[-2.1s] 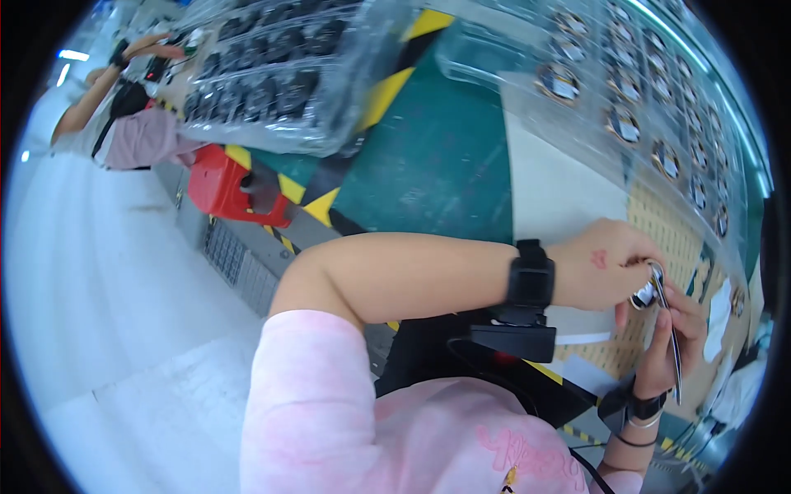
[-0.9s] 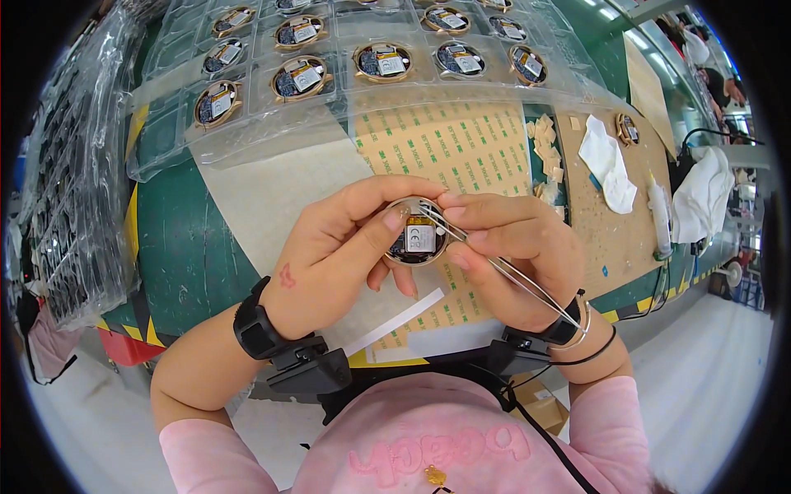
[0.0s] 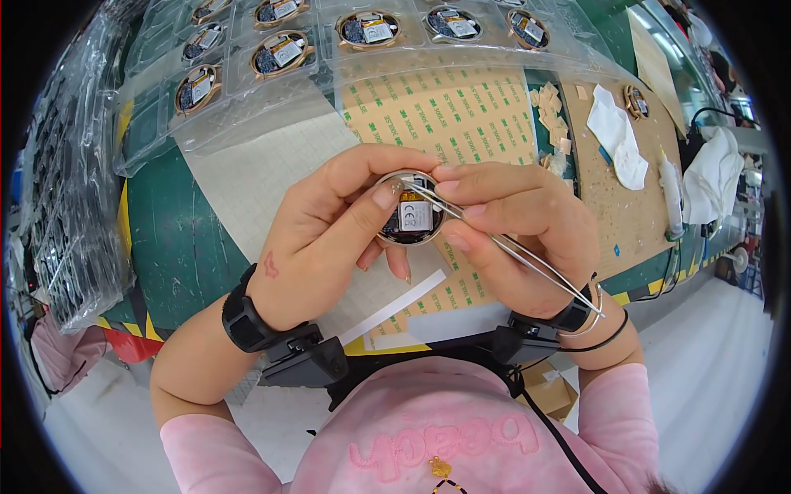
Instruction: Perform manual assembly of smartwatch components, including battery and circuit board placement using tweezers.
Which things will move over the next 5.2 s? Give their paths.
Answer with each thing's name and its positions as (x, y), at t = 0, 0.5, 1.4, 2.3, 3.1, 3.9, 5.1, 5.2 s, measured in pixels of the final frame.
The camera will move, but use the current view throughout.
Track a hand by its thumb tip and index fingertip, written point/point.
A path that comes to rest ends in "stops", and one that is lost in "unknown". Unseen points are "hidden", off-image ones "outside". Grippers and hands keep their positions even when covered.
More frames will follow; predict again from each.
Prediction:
metal tweezers: (507, 246) (504, 237) (514, 230) (523, 239) (567, 185) (571, 198) (556, 168) (555, 161)
round gold smartwatch case: (409, 207) (409, 207) (409, 205) (407, 201) (313, 30) outside stops
round gold smartwatch case: outside outside outside outside outside outside outside (333, 3)
right hand: (456, 231)/(481, 217) (454, 229)/(473, 215) (463, 216)/(484, 203) (474, 226)/(496, 213) (521, 151)/(536, 148) (507, 161)/(526, 157) (512, 132)/(521, 131) (515, 129)/(522, 129)

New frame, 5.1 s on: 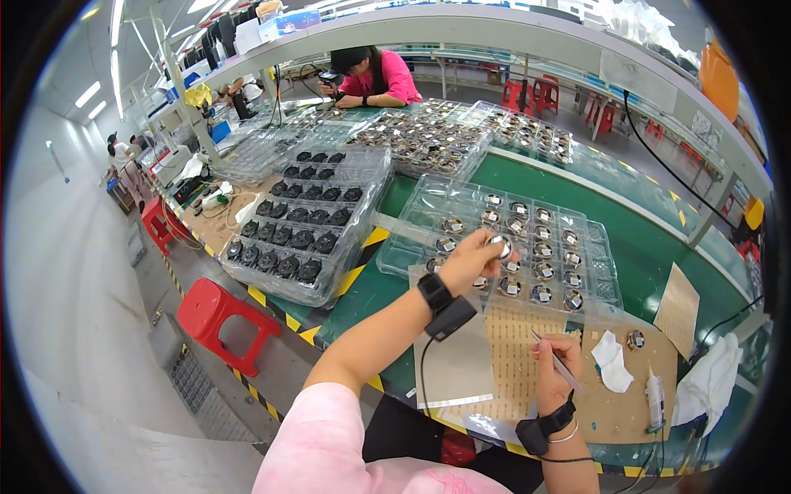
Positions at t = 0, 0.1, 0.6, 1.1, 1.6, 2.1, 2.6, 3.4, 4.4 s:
metal tweezers: (557, 362) (558, 360) (555, 365) (554, 363) (551, 364) (552, 365) (551, 365) (550, 365) (537, 382)
round gold smartwatch case: (499, 247) (503, 272) (491, 318) (498, 336) stops
left hand: (500, 242)/(503, 238) (505, 269)/(510, 266) (493, 324)/(499, 316) (500, 342)/(510, 331) (501, 349)/(513, 337) (497, 347)/(509, 335) (498, 348)/(507, 332) (500, 346)/(510, 331) (502, 347)/(515, 336)
right hand: (543, 343)/(547, 344) (545, 343)/(549, 344) (540, 348)/(544, 350) (538, 349)/(545, 346) (536, 352)/(543, 348) (534, 352)/(542, 347) (534, 353)/(542, 347) (535, 355)/(544, 349) (507, 387)/(516, 382)

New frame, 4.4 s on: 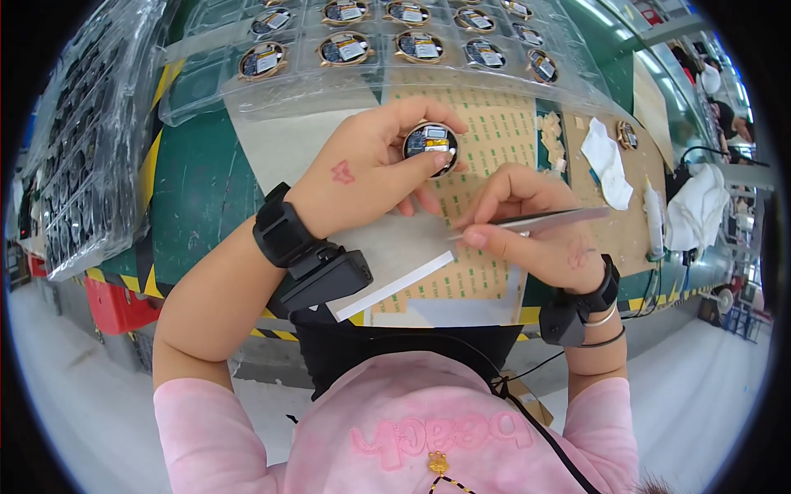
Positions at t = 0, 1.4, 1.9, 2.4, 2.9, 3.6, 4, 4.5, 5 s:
metal tweezers: (531, 222) (504, 299) (509, 288) (514, 282) (520, 257) (566, 192) (544, 194) (540, 199) (540, 205)
round gold smartwatch case: (430, 148) hidden (434, 165) (435, 166) (435, 166) (446, 165) (452, 174) (459, 183) (461, 185)
small gray tape patch: hidden (444, 241) (444, 241) (442, 246) (442, 244) (474, 149) (457, 155) (458, 161) (457, 165)
right hand: (476, 237)/(490, 224) (476, 284)/(484, 279) (474, 281)/(485, 271) (474, 281)/(490, 272) (480, 255)/(492, 244) (543, 167)/(543, 172) (522, 184)/(536, 174) (523, 197)/(538, 183) (515, 203)/(537, 188)

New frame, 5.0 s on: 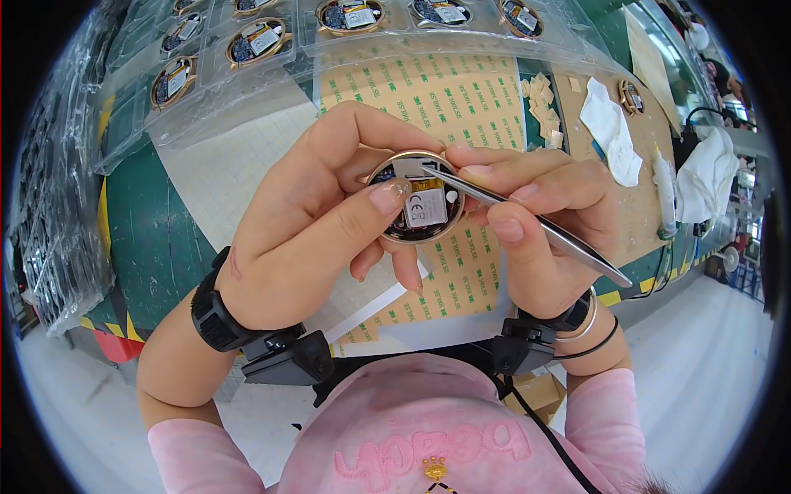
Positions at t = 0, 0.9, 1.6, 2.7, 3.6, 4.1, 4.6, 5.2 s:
metal tweezers: (531, 217) (528, 225) (524, 230) (508, 248) (508, 250) (508, 250) (513, 240) (510, 238)
left hand: (392, 183)/(419, 142) (389, 189)/(417, 146) (386, 179)/(412, 148) (382, 174)/(417, 146) (376, 179)/(419, 145) (383, 172)/(420, 144) (384, 175)/(424, 145) (386, 181)/(428, 154)
right hand: (493, 220)/(526, 190) (483, 234)/(522, 204) (477, 234)/(519, 211) (461, 236)/(499, 225) (461, 236)/(497, 224) (460, 237)/(496, 225) (464, 242)/(504, 227) (464, 229)/(502, 218)

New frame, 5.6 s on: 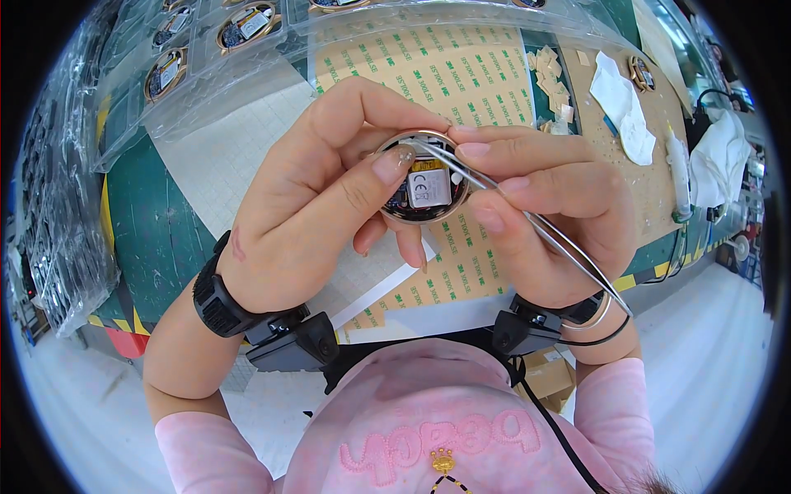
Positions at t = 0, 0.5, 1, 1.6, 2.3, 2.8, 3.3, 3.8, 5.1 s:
metal tweezers: (522, 211) (535, 214) (523, 214) (531, 213) (524, 201) (524, 207) (521, 218) (519, 222) (555, 202)
round gold smartwatch case: (422, 179) (422, 179) (422, 183) (425, 181) (425, 181) (422, 175) (423, 177) (422, 175) (320, 73)
right hand: (478, 203)/(517, 187) (485, 202)/(523, 186) (474, 202)/(511, 188) (486, 210)/(527, 190) (478, 197)/(508, 178) (479, 205)/(507, 186) (480, 210)/(510, 194) (476, 207)/(505, 196) (487, 171)/(517, 164)

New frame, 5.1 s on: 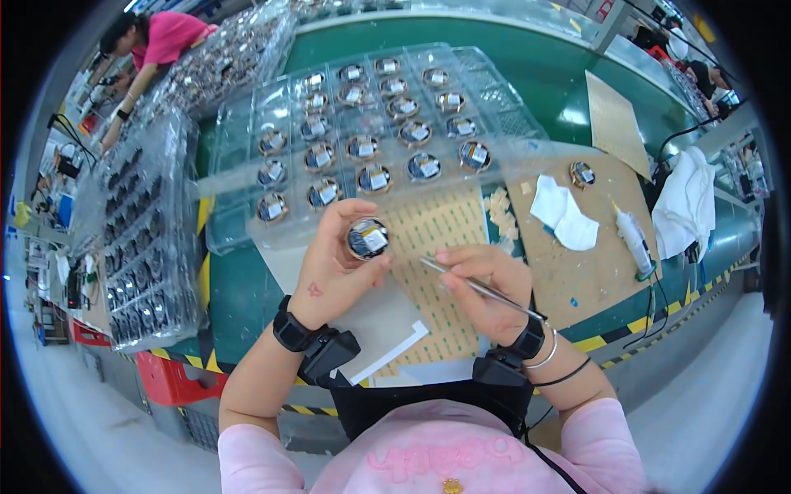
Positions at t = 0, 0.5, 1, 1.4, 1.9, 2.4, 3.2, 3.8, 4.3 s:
metal tweezers: (483, 289) (469, 288) (475, 272) (483, 258) (485, 245) (486, 250) (500, 251) (505, 245) (507, 240)
round gold smartwatch case: (367, 238) (348, 110) (363, 116) stops
round gold smartwatch case: (353, 95) (353, 95) (356, 96) (348, 77) (370, 189) (368, 222) (380, 232) (390, 232) (387, 233)
left hand: (388, 258)/(377, 205) (362, 125)/(351, 110) (351, 99)/(338, 97) (347, 84)/(337, 88) (371, 193)/(363, 168) (361, 204)/(376, 193) (383, 218)/(392, 215) (395, 222)/(402, 217) (393, 222)/(400, 215)
right hand: (446, 279)/(457, 273) (430, 277)/(439, 271) (436, 260)/(444, 255) (445, 243)/(449, 236) (450, 231)/(455, 226) (455, 236)/(462, 230) (466, 237)/(474, 230) (472, 229)/(480, 226) (481, 224)/(485, 222)

